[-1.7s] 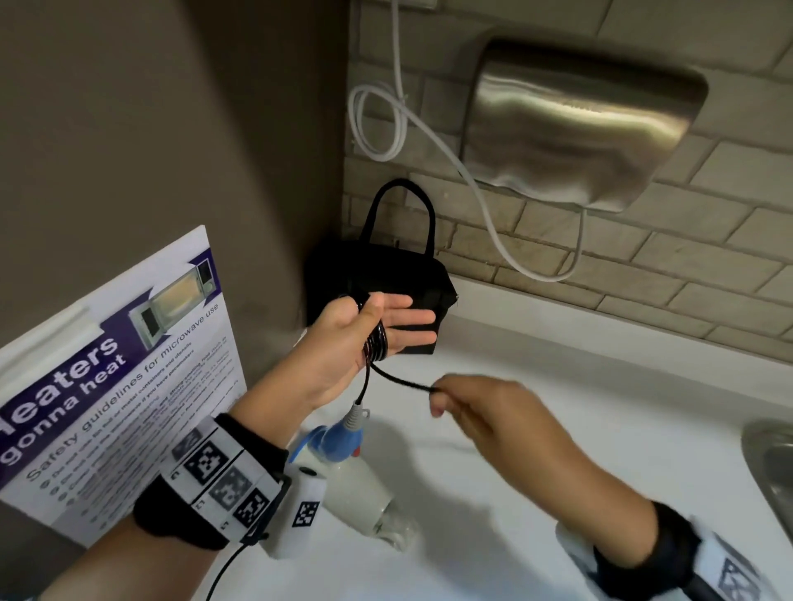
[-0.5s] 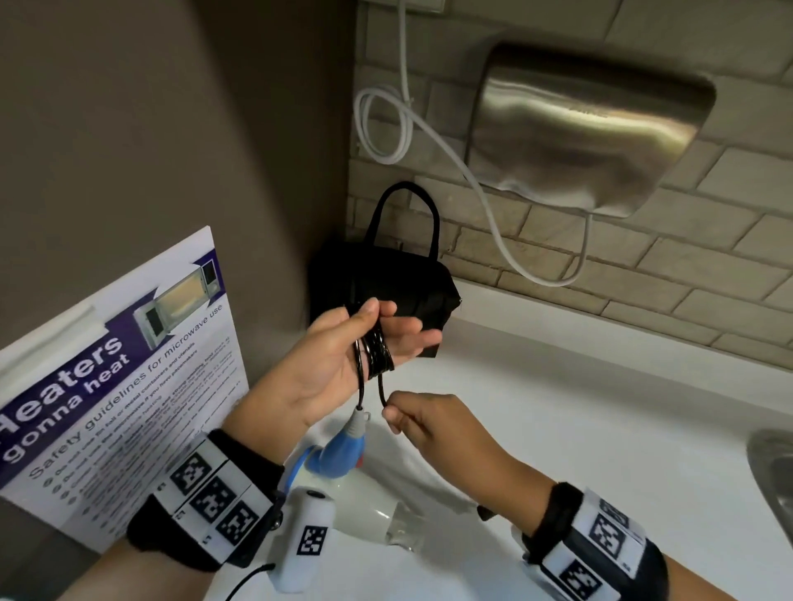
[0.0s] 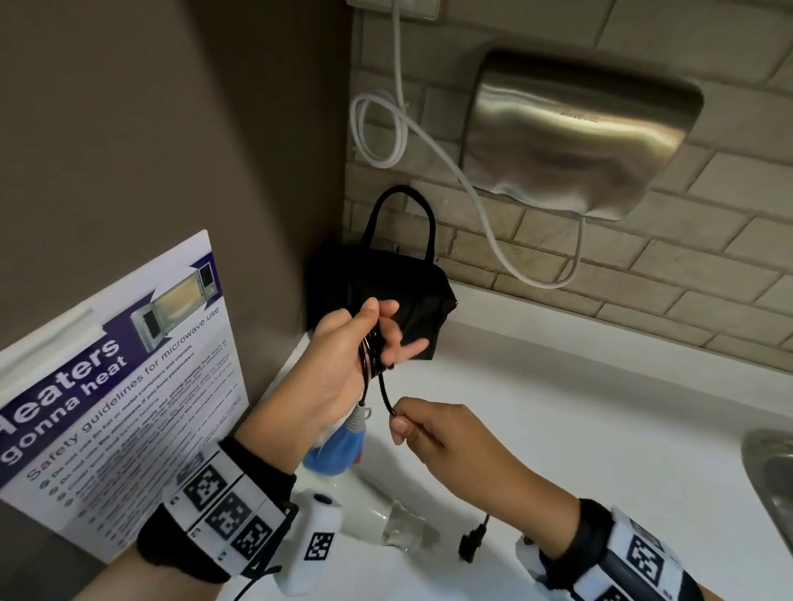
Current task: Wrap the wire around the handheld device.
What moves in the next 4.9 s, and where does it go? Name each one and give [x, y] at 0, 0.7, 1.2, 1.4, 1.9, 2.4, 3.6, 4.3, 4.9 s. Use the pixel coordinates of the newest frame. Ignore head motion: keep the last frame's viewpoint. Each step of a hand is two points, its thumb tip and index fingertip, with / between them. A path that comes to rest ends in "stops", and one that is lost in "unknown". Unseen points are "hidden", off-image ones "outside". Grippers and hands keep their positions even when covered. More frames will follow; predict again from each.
white and blue hair dryer with black cord: [347, 493] [341, 507] [338, 500] [344, 500] [344, 498] [348, 495] [338, 466] [346, 482] [350, 483]
left hand: [379, 302]/[399, 314] [405, 336]/[417, 357] [383, 329]/[390, 359] [388, 339]/[404, 366] [375, 340]/[388, 369] [392, 355]/[399, 389] [321, 333]/[340, 343] [363, 354]/[371, 376] [369, 352]/[382, 376]
right hand: [397, 417]/[401, 443] [393, 347]/[393, 361] [391, 336]/[394, 345] [389, 335]/[392, 362] [385, 349]/[397, 370] [404, 345]/[394, 355] [460, 499]/[432, 455] [410, 322]/[412, 329] [376, 380]/[370, 339]

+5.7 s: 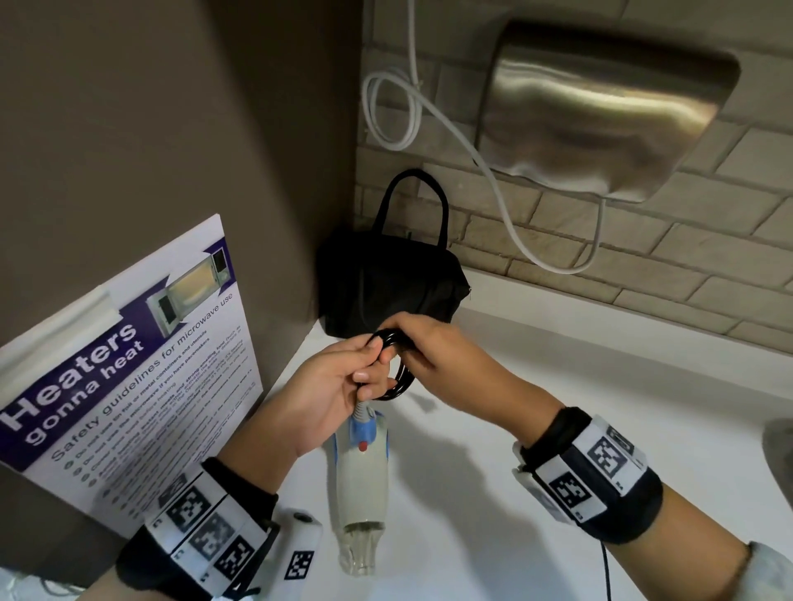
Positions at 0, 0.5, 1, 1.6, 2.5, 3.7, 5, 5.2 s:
white and blue hair dryer with black cord: [362, 468] [366, 478] [373, 486] [378, 504] [382, 508] [380, 516] [395, 547] [398, 554]
left hand: [380, 343]/[385, 362] [377, 345]/[377, 374] [380, 360]/[377, 391] [365, 359]/[364, 389] [364, 349]/[385, 365] [356, 346]/[379, 367] [375, 363]/[405, 372] [379, 362]/[410, 375]
right hand: [399, 346]/[382, 338] [401, 363]/[414, 379] [423, 348]/[430, 378] [483, 409]/[475, 435] [401, 371]/[391, 365] [457, 493]/[433, 491] [443, 381]/[428, 380] [441, 384]/[426, 382]

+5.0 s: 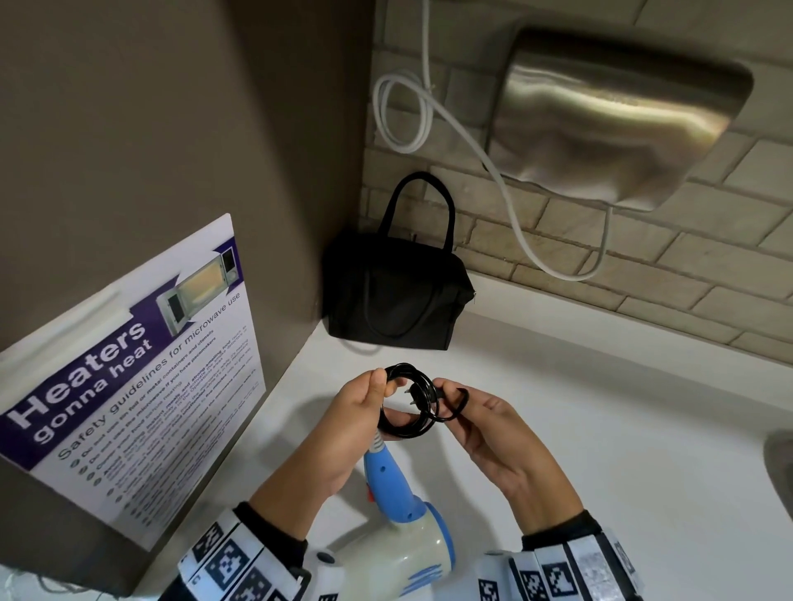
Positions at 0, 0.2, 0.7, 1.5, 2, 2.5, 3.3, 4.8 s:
left hand: [381, 366]/[411, 376] [385, 365]/[416, 379] [380, 366]/[408, 378] [388, 368]/[419, 378] [386, 366]/[409, 380] [383, 366]/[401, 382] [372, 356]/[393, 378] [400, 352]/[419, 379]
right hand: [448, 386]/[433, 385] [447, 389]/[432, 386] [437, 436]/[431, 435] [474, 396]/[459, 404] [446, 400]/[429, 389] [432, 410]/[415, 406] [419, 507]/[388, 483] [454, 420]/[445, 405]

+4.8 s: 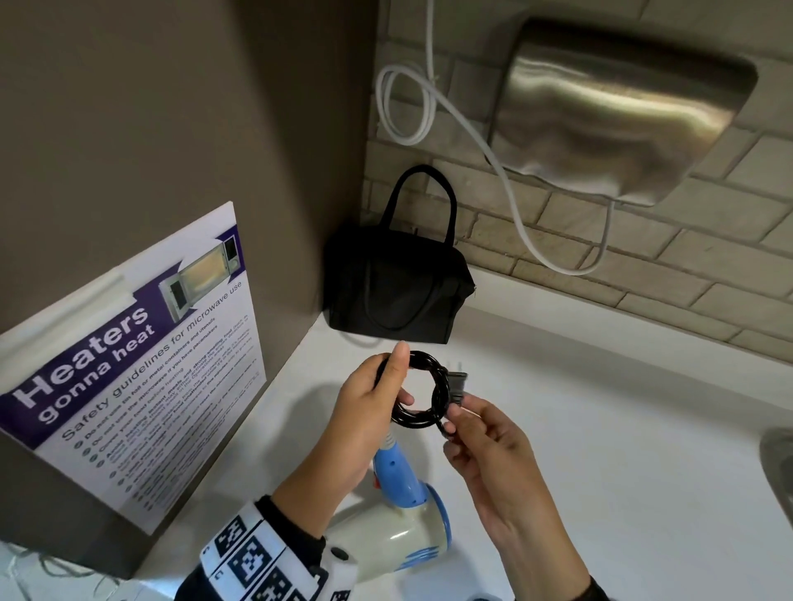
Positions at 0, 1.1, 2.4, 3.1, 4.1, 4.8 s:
white and blue hair dryer with black cord: [396, 533] [401, 530] [405, 550] [413, 555] [412, 523] [409, 514]
left hand: [400, 342]/[419, 369] [398, 346]/[421, 366] [414, 342]/[429, 322] [428, 355]/[423, 336] [427, 340]/[419, 334] [436, 350]/[415, 358]
right hand: [452, 410]/[444, 395] [433, 408]/[429, 393] [401, 361]/[411, 373] [416, 382]/[421, 383] [407, 408]/[420, 392] [406, 419]/[403, 428]

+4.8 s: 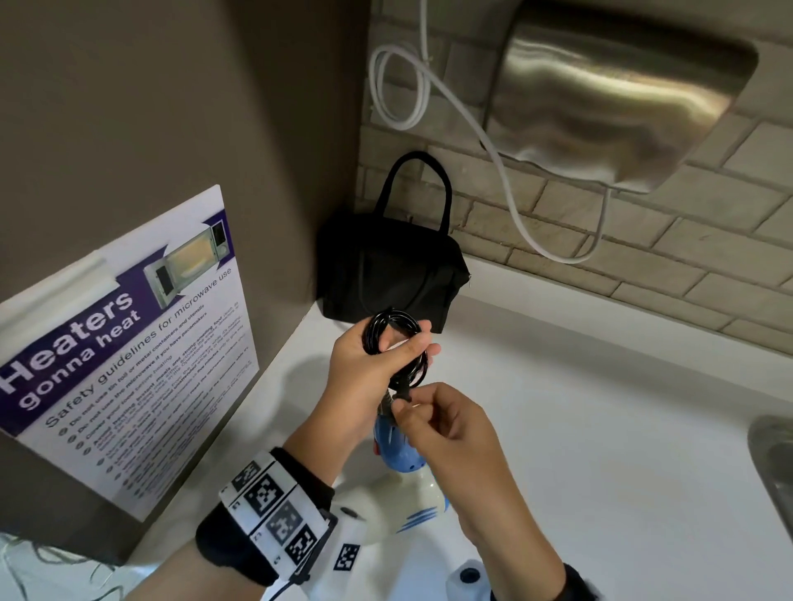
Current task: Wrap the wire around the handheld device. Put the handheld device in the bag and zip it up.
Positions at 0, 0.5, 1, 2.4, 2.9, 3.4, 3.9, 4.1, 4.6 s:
white and blue hair dryer with black cord: [399, 499] [396, 503] [397, 505] [455, 523] stops
black zippered bag with handles: [392, 273] [392, 273] [392, 273] [392, 273] [392, 273] [392, 273] [388, 277] [389, 282] [363, 394]
left hand: [429, 337]/[407, 345] [418, 322]/[416, 329] [379, 322]/[413, 334] [469, 462]/[450, 435] [432, 444]/[424, 432] [333, 451]/[342, 444] [313, 451]/[323, 446] [316, 440]/[329, 435] [335, 372]/[353, 359]
right hand: [398, 406]/[395, 415] [419, 388]/[424, 382] [436, 355]/[431, 353] [492, 418]/[489, 430] [499, 431]/[496, 429] [415, 324]/[417, 312] [439, 254]/[438, 258] [434, 292]/[437, 284] [418, 342]/[413, 341]

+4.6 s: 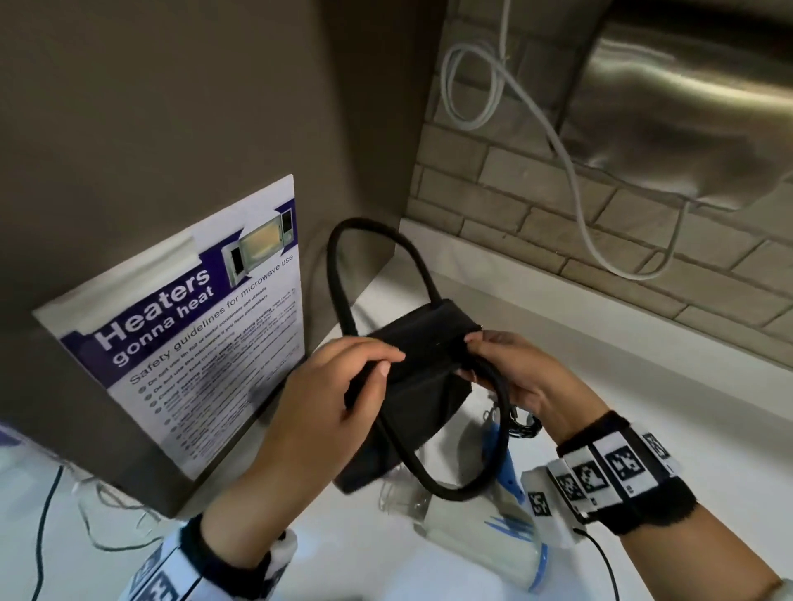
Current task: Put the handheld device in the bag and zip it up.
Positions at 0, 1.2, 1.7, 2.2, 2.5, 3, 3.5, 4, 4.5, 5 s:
white and blue hair dryer with black cord: [486, 533] [486, 533] [486, 533] [486, 533] [486, 533] [486, 533] [479, 527] [475, 526] [478, 536] [504, 554]
black zippered bag with handles: [406, 390] [370, 413] [363, 410] [375, 381] [359, 398] [357, 407] stops
left hand: [386, 365]/[404, 355] [339, 371]/[320, 424] [331, 352]/[321, 407] [333, 341]/[319, 387] [318, 338]/[298, 386] [321, 353]/[315, 339] [482, 483]/[464, 491] [467, 509]/[450, 542] [500, 495]/[488, 486] [544, 586]/[518, 502]
right hand: [464, 345]/[460, 343] [439, 320]/[446, 333] [366, 377]/[381, 390] [314, 476]/[313, 496] [373, 465]/[359, 441] [410, 448]/[400, 405] [506, 412]/[512, 397] [487, 438]/[514, 423] [542, 481]/[555, 493] [574, 582]/[548, 519]

